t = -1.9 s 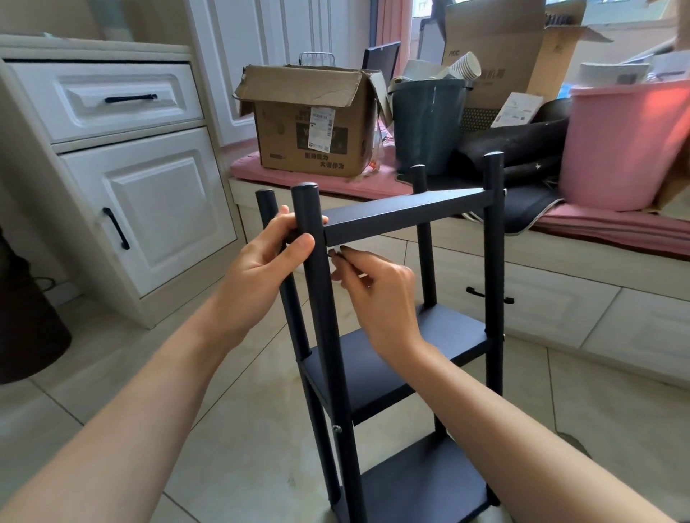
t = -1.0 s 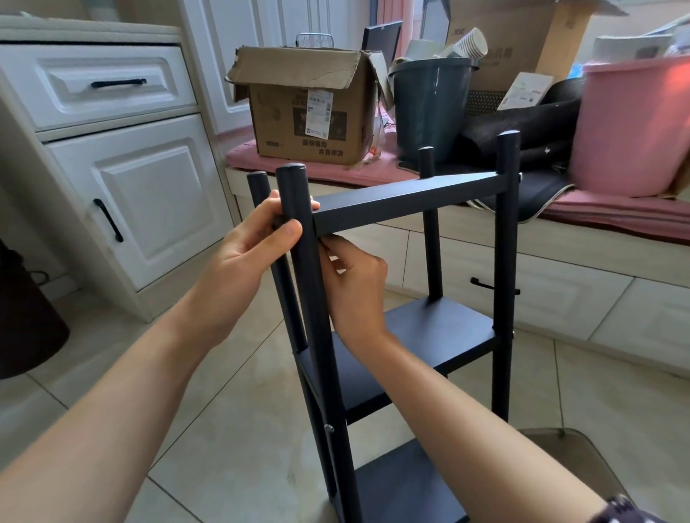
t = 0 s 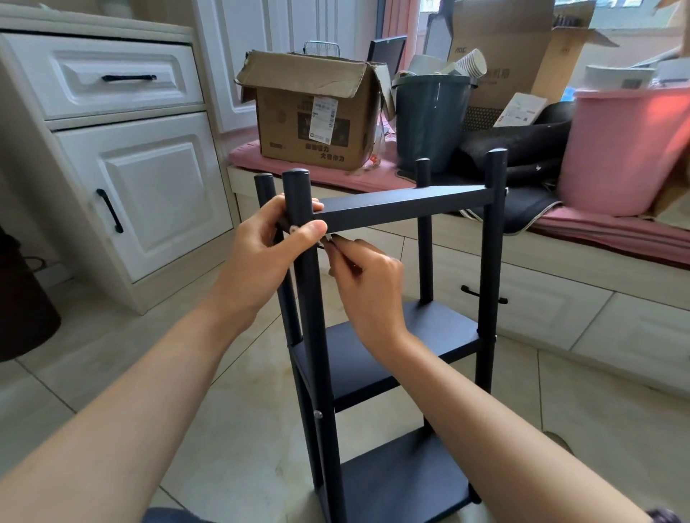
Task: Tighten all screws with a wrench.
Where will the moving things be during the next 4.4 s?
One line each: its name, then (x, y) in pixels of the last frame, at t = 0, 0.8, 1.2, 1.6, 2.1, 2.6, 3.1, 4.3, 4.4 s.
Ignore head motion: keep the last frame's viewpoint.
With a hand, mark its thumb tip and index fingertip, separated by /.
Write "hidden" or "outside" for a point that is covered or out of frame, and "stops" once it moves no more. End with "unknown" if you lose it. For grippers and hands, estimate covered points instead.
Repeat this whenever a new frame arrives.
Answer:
black three-tier shelf rack: (384, 352) (383, 345) (386, 343) (386, 353) (396, 360) (394, 355) (378, 351) (375, 370) (371, 372)
small silver wrench: (327, 238) hidden hidden (327, 253) (476, 276) (490, 281) (465, 288) (396, 306) (382, 315)
left hand: (319, 220)/(327, 206) (315, 216)/(324, 204) (316, 217)/(325, 204) (321, 219)/(326, 204) (340, 248)/(325, 211) (332, 243)/(317, 205) (295, 236)/(280, 192) (423, 193)/(403, 160) (438, 205)/(401, 165)
right hand: (333, 246)/(326, 258) (322, 246)/(317, 241) (313, 238)/(308, 234) (334, 267)/(330, 277) (482, 291)/(471, 313) (487, 294)/(472, 303) (463, 300)/(448, 312) (389, 326)/(377, 348) (378, 337)/(367, 362)

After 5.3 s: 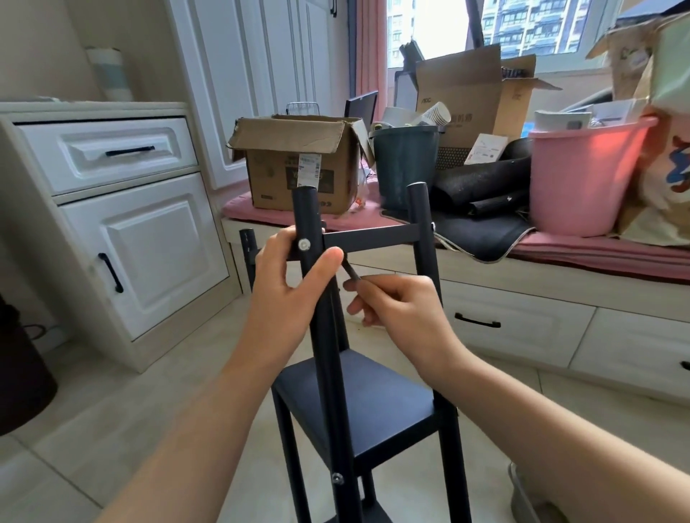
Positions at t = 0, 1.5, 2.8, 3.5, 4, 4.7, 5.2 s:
black three-tier shelf rack: (354, 401) (367, 398) (362, 403) (356, 396) (364, 397) (371, 406) (372, 405)
small silver wrench: (350, 271) (340, 264) (343, 260) (331, 257) (341, 259) (356, 262) hidden
left hand: (338, 244)/(328, 239) (327, 233)/(340, 233) (320, 229)/(334, 227) (315, 227)/(330, 227) (328, 230)/(345, 227) (328, 231)/(345, 238) (330, 232)/(348, 235)
right hand: (360, 283)/(343, 287) (339, 269)/(336, 281) (348, 265)/(341, 281) (335, 271)/(330, 280) (334, 261)/(323, 277) (359, 269)/(357, 286) (349, 271)/(352, 294)

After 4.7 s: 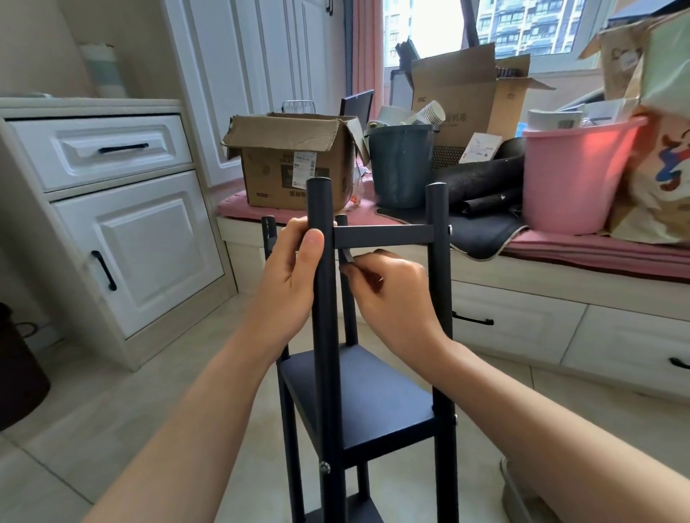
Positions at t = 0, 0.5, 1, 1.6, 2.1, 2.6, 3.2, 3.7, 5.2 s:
black three-tier shelf rack: (358, 397) (360, 396) (361, 394) (358, 419) (374, 411) (413, 390) (394, 410) (377, 413) (376, 397)
small silver wrench: (346, 257) hidden hidden (449, 311) (435, 333) (445, 330) (392, 350) (398, 357) (376, 262)
left hand: (316, 225)/(334, 232) (319, 226)/(337, 230) (321, 229)/(341, 230) (311, 229)/(326, 229) (364, 269)/(350, 224) (358, 263)/(350, 222) (411, 247)/(393, 200) (403, 261)/(376, 218) (372, 267)/(371, 237)
right hand: (349, 264)/(346, 281) (339, 266)/(342, 288) (335, 260)/(326, 261) (449, 329)/(446, 356) (431, 349)/(424, 365) (447, 349)/(441, 349) (394, 367)/(388, 369) (397, 382)/(386, 395) (364, 275)/(353, 287)

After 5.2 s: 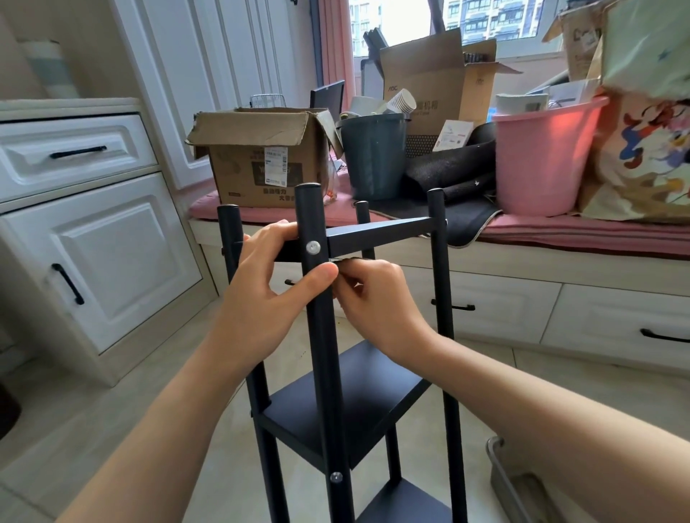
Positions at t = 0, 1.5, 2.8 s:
small silver wrench: (345, 258) (341, 268) (337, 286)
left hand: (335, 264)/(331, 233) (351, 271)/(331, 229) (336, 268)/(328, 229)
right hand: (333, 271)/(323, 286) (351, 276)/(345, 298) (328, 273)/(319, 277)

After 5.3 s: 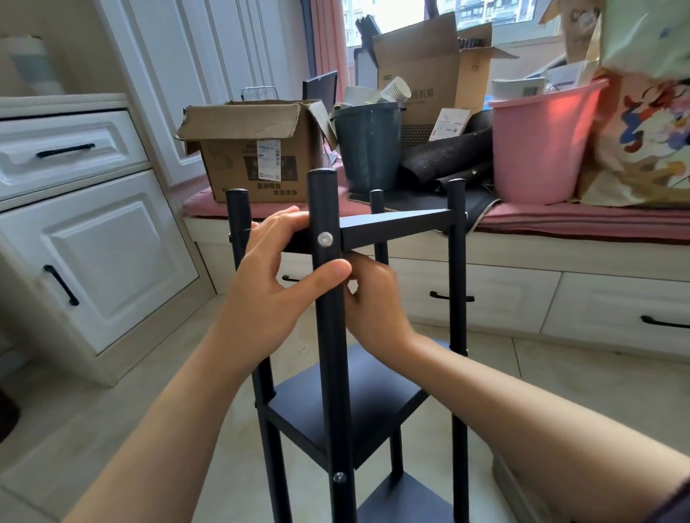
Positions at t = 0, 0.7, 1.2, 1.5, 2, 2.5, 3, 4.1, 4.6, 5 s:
black three-tier shelf rack: (354, 401) (366, 429) (376, 397) (376, 374) (387, 361) (390, 332) (402, 322) (408, 317) (410, 315) (400, 313)
small silver wrench: hidden (398, 320) (426, 289) (427, 278) (428, 263) (427, 248) (454, 255) (413, 341) hidden hidden
left hand: (350, 260)/(336, 216) (383, 255)/(361, 209) (382, 293)/(339, 212) (406, 393)/(388, 296) (401, 425)/(393, 351) (401, 383)/(390, 347) (414, 356)/(413, 314) (416, 315)/(413, 310) (413, 301)/(414, 310) (399, 301)/(400, 307)
right hand: (328, 266)/(323, 278) (391, 340)/(379, 364) (412, 306)/(405, 329) (408, 296)/(405, 308) (414, 279)/(408, 290) (412, 263)/(401, 265) (446, 266)/(433, 276) (405, 349)/(405, 370) (400, 334)/(389, 347) (387, 332)/(378, 343)

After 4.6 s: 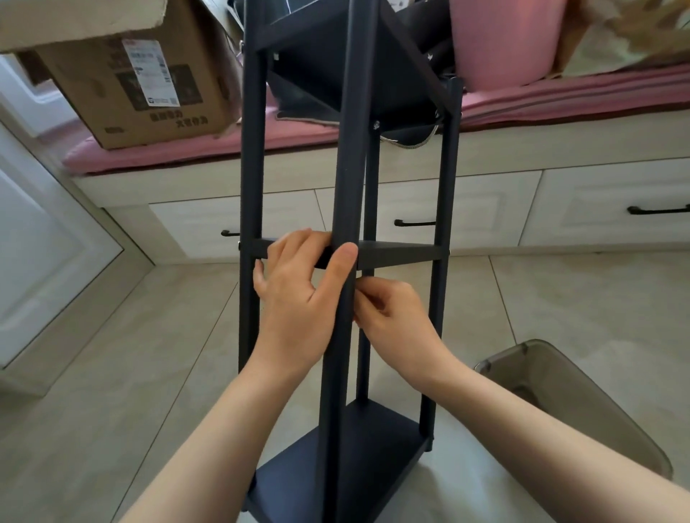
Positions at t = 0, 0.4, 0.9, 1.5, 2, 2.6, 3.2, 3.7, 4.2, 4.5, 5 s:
black three-tier shelf rack: (347, 259) (331, 258) (303, 260) (288, 260) (285, 265) (289, 265) (292, 261) (291, 264) (289, 265) stops
small silver wrench: hidden hidden hidden (287, 278) (291, 283) (294, 283) (295, 287) (297, 290) (289, 285) (289, 284) hidden
left hand: (345, 236)/(353, 250) (325, 240)/(331, 248) (306, 259)/(298, 247) (290, 278)/(276, 248) (284, 284)/(270, 255) (271, 270)/(277, 256) (253, 255)/(275, 248) (256, 256)/(275, 253) (249, 259)/(270, 255) (250, 257)/(268, 251) (240, 258)/(260, 248)
right hand: (345, 286)/(331, 306) (326, 286)/(313, 305) (295, 286)/(287, 296) (289, 291)/(281, 305) (301, 292)/(288, 308) (289, 291)/(281, 304) (269, 283)/(264, 281) (309, 307)/(296, 313) (297, 292)/(280, 299) (292, 293)/(280, 300) (267, 292)/(261, 289)

